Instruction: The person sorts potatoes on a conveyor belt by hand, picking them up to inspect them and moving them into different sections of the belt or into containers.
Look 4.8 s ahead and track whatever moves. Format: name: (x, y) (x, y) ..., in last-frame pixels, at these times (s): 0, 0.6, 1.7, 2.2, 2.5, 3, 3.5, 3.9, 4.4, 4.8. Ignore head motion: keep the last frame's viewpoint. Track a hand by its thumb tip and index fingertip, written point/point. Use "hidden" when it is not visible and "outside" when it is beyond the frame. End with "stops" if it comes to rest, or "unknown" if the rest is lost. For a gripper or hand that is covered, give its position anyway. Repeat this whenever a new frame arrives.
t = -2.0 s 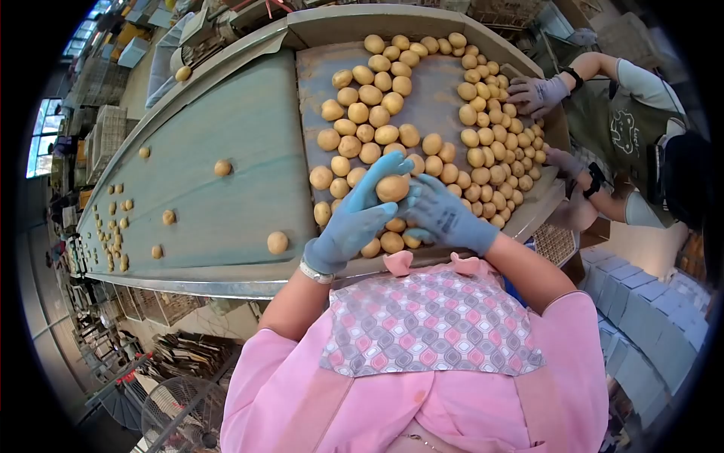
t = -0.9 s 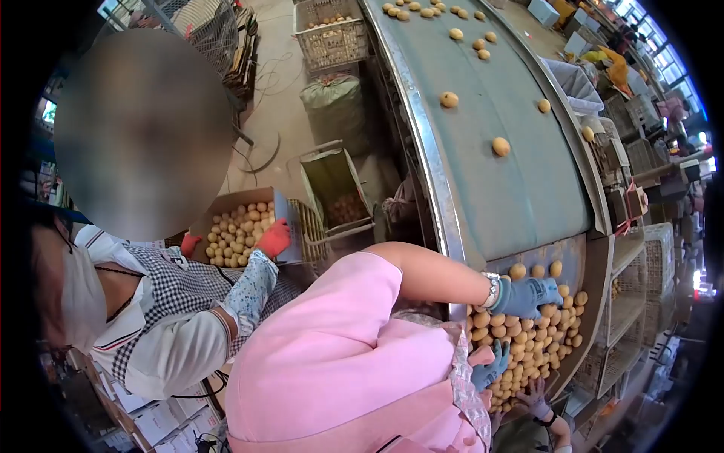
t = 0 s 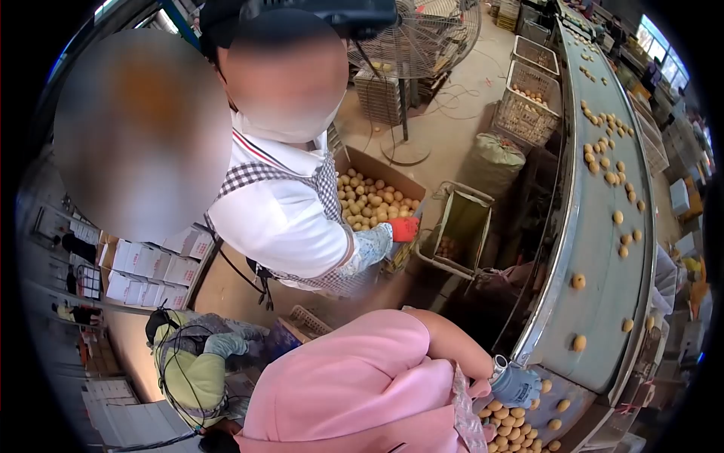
cardboard box of potatoes: hidden hidden hidden hidden hidden outside outside outside (356, 426) (332, 397)
left hand: (515, 404)/(515, 400) (510, 409)/(516, 411) (557, 373)/(566, 360) (544, 268)/(547, 242) (542, 391)/(559, 394) (483, 421)/(489, 427) (494, 413)/(498, 412) (494, 411)/(497, 407) (496, 414)/(498, 402) (498, 413)/(498, 401)
right hand: (501, 394)/(515, 390) (476, 431)/(488, 432) (540, 386)/(567, 383) (477, 436)/(490, 436) (455, 435)/(465, 433) outside outside (393, 434)/(392, 431) (324, 388)/(323, 385) (292, 361)/(291, 361)

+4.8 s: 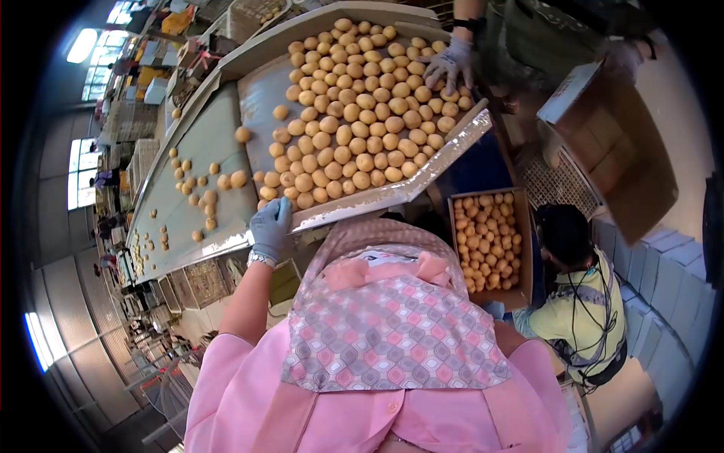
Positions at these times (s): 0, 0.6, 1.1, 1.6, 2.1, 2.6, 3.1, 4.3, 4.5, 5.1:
cardboard box of potatoes: (490, 246) (452, 226) (452, 226) (452, 226) (452, 226) hidden hidden hidden hidden hidden
yellow potato: hidden hidden hidden hidden hidden hidden hidden (260, 54) (277, 65) hidden
left hand: (286, 201)/(284, 208) (280, 202)/(279, 195) (215, 235)/(215, 226) stops
right hand: (480, 310)/(482, 310) (428, 168)/(422, 158) (432, 160)/(433, 148) (442, 152)/(439, 144) (324, 173)/(325, 173) (290, 91)/(282, 91) (282, 121)/(281, 121) (249, 26)/(243, 24) (289, 68)/(283, 58) (254, 67)/(243, 66)

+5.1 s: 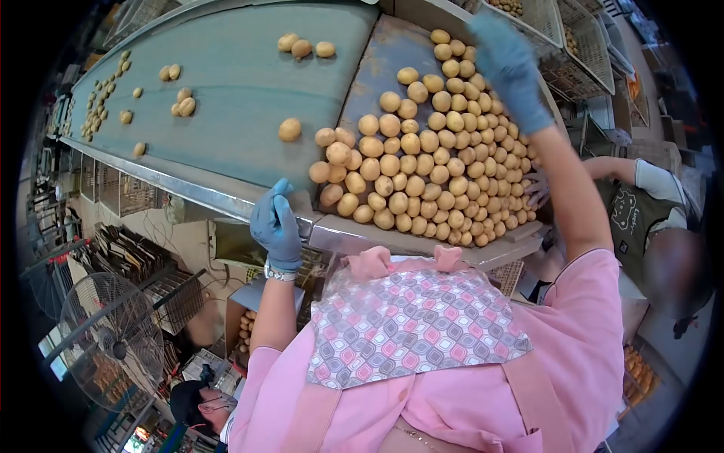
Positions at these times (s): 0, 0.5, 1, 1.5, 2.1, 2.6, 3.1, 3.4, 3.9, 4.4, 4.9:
brownish potato: (301, 49) (301, 49) (386, 54) hidden hidden hidden hidden hidden hidden hidden hidden
left hand: (279, 196)/(282, 181) (271, 196)/(275, 181) (259, 199)/(264, 184) (239, 200)/(243, 183) (225, 201)/(229, 185) (216, 200)/(220, 184) (219, 199)/(223, 182) (240, 192)/(242, 176) (317, 119)/(350, 74) (184, 185)/(184, 160) (200, 196)/(199, 174)
right hand: (471, 65)/(465, 50) (428, 178)/(429, 151) (376, 67)/(378, 56) outside (397, 55)/(381, 46) (331, 180)/(311, 160) (413, 226)/(398, 198) (425, 229)/(411, 204) (424, 231)/(413, 207) (457, 130)/(456, 115) (438, 112)/(458, 109)

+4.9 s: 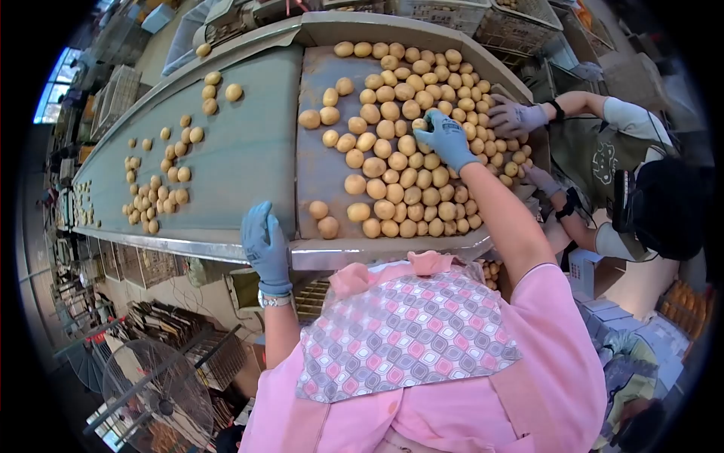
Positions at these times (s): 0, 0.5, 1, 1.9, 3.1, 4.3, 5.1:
left hand: (272, 219)/(269, 205) (252, 223)/(250, 210) (228, 225)/(228, 212) (187, 233)/(188, 222) (139, 243)/(136, 227) (113, 253)/(111, 239) (117, 255)/(114, 242)
right hand: (415, 130)/(427, 124) (459, 72)/(433, 50) (320, 178)/(306, 156) (360, 239)/(350, 231) (236, 202)/(227, 169) (183, 199)/(174, 176) (157, 233)/(156, 230)

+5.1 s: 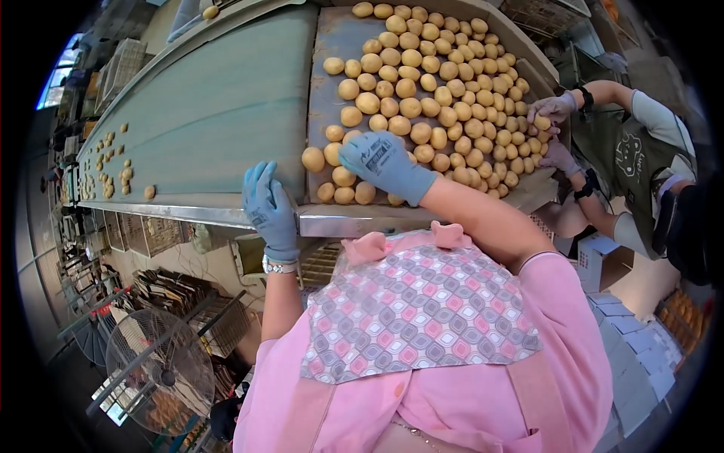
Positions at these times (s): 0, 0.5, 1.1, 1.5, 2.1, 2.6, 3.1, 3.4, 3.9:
yellow potato: hidden (319, 181) (387, 175) hidden hidden hidden hidden hidden hidden
left hand: (275, 183)/(272, 165) (272, 185)/(272, 167) (289, 114)/(295, 83) (291, 190)/(288, 166) (286, 187)/(284, 166) (283, 188)/(285, 165) (282, 189)/(282, 168) (282, 188)/(284, 168) (279, 200)/(276, 178)
right hand: (354, 160)/(350, 157) (324, 194)/(318, 190) (401, 176)/(383, 179) outside (426, 191)/(412, 163) (366, 135)/(362, 96) (501, 165)/(508, 148) (423, 157)/(460, 134) (513, 159)/(516, 149)

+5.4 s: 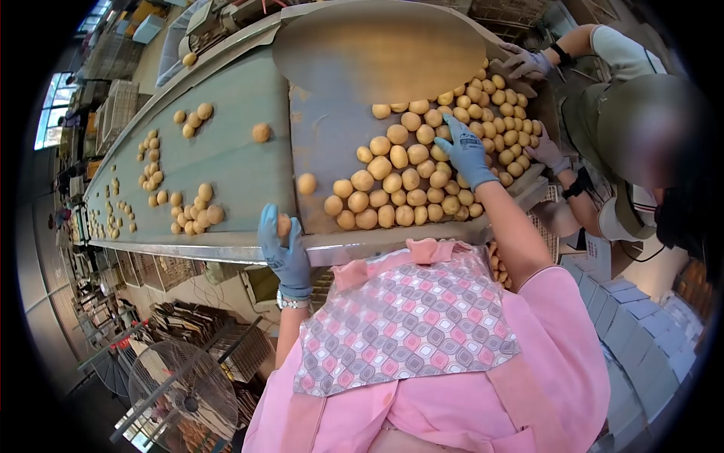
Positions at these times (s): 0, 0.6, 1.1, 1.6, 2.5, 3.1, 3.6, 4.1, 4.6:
brownish potato: (283, 225) (228, 260) hidden hidden hidden hidden hidden hidden hidden
round yellow potato: (443, 133) (384, 174) (362, 195) outside hidden hidden hidden hidden hidden
yellow potato: hidden hidden hidden hidden hidden hidden (319, 183) (282, 177) (319, 179)
left hand: (293, 222)/(270, 207) (228, 255)/(217, 249) (223, 283)/(211, 289) (265, 229)/(242, 217) (313, 160)/(316, 135) (364, 160)/(364, 157) (327, 193)/(319, 171) (289, 186)/(287, 158) (328, 196)/(318, 147)
right hand: (437, 139)/(446, 114) (394, 152)/(367, 155) (360, 186)/(346, 187) (182, 64)/(179, 67) (462, 205)/(460, 195) (385, 146)/(378, 133) (330, 121)/(328, 117) (519, 220)/(519, 219) (470, 243)/(470, 226)

